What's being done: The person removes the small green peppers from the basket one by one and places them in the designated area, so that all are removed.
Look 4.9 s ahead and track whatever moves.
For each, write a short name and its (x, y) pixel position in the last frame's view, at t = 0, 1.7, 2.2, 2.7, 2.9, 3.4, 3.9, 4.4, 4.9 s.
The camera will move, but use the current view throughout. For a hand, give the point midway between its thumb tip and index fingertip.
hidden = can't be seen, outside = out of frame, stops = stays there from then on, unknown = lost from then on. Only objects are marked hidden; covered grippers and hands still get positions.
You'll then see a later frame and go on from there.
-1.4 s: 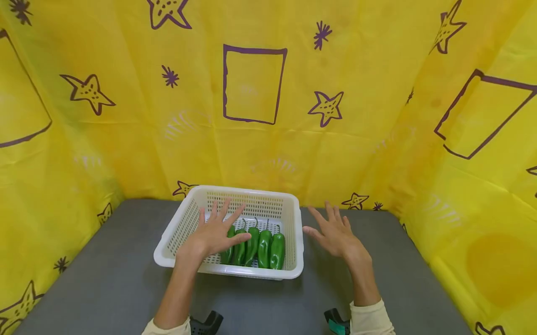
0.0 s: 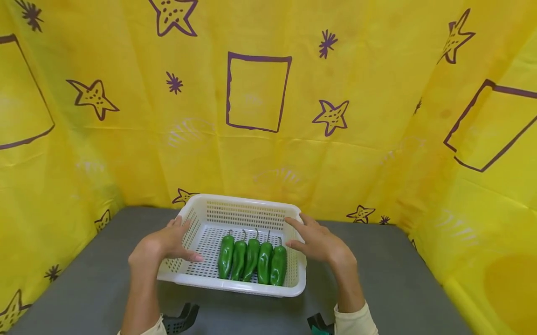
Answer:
small green pepper: (279, 265) (279, 262) (278, 263) (277, 264) (277, 264) (276, 242) (291, 232) (317, 228) (321, 256)
right hand: (284, 233) (269, 283) unknown

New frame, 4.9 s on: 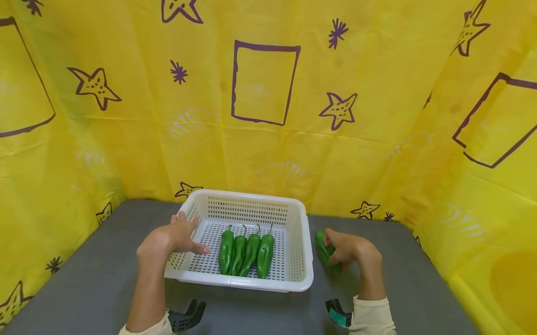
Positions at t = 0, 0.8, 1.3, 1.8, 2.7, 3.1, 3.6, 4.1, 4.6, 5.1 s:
right hand: (328, 259) (321, 266) (324, 268) (323, 269) (323, 255) (310, 244) (293, 235) (277, 244) (263, 256) (257, 266)

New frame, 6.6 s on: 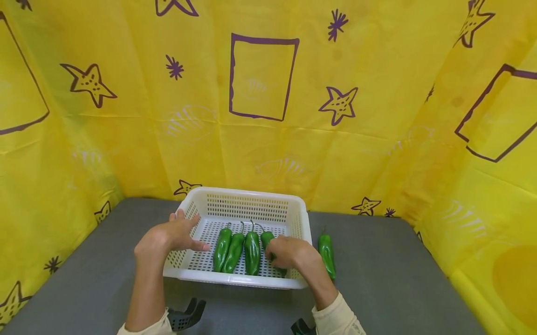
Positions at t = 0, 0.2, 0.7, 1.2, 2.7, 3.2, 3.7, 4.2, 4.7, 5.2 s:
small green pepper: (273, 252) (273, 250) (270, 239) (275, 232) (293, 228) (303, 226) (316, 230) (328, 237) (345, 248) (343, 256)
right hand: (269, 268) (269, 265) (267, 254) (270, 246) (289, 242) (300, 240) (310, 242) (323, 249) (344, 258) (343, 247)

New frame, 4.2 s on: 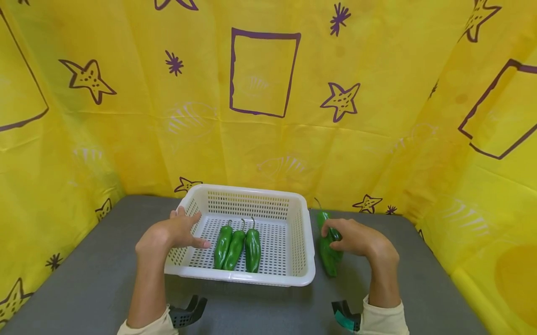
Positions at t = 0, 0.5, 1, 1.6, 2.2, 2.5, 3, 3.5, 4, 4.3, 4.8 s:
small green pepper: (330, 235) (346, 247) (344, 254) stops
right hand: (325, 246) (345, 256) (344, 245) (339, 251) (339, 250) (341, 249) (342, 242) (332, 232) (302, 223) (291, 225) (269, 238)

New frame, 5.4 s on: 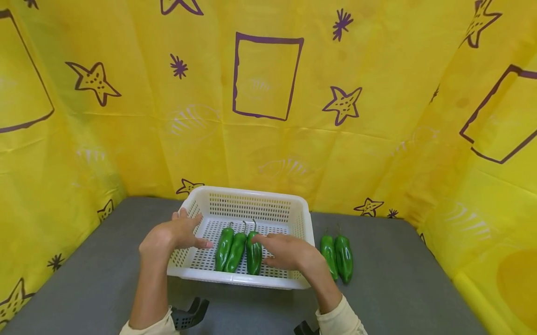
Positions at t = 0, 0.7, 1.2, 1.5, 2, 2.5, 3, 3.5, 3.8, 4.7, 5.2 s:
small green pepper: (254, 252) (254, 252) (262, 254) (265, 255) (270, 251) (275, 246) (279, 240) (284, 236) (292, 232) (318, 226) (342, 234)
right hand: (253, 257) (249, 268) (257, 271) (258, 270) (264, 265) (270, 259) (273, 254) (281, 249) (288, 246) (313, 238) (338, 244)

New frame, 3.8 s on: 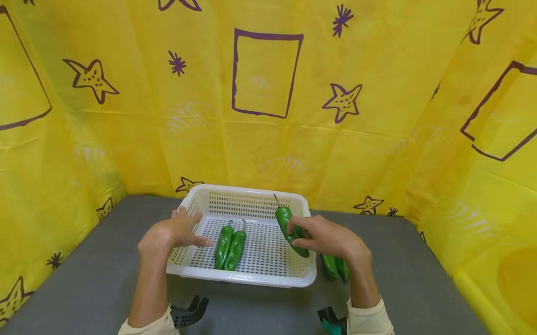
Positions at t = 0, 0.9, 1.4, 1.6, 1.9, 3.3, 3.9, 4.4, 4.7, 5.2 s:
small green pepper: (291, 231) (317, 224) (342, 232) (351, 238) (360, 249) (359, 258) stops
right hand: (288, 245) (312, 236) (337, 243) (347, 246) (357, 255) (358, 259) (337, 239) (288, 230) (262, 242) (238, 257)

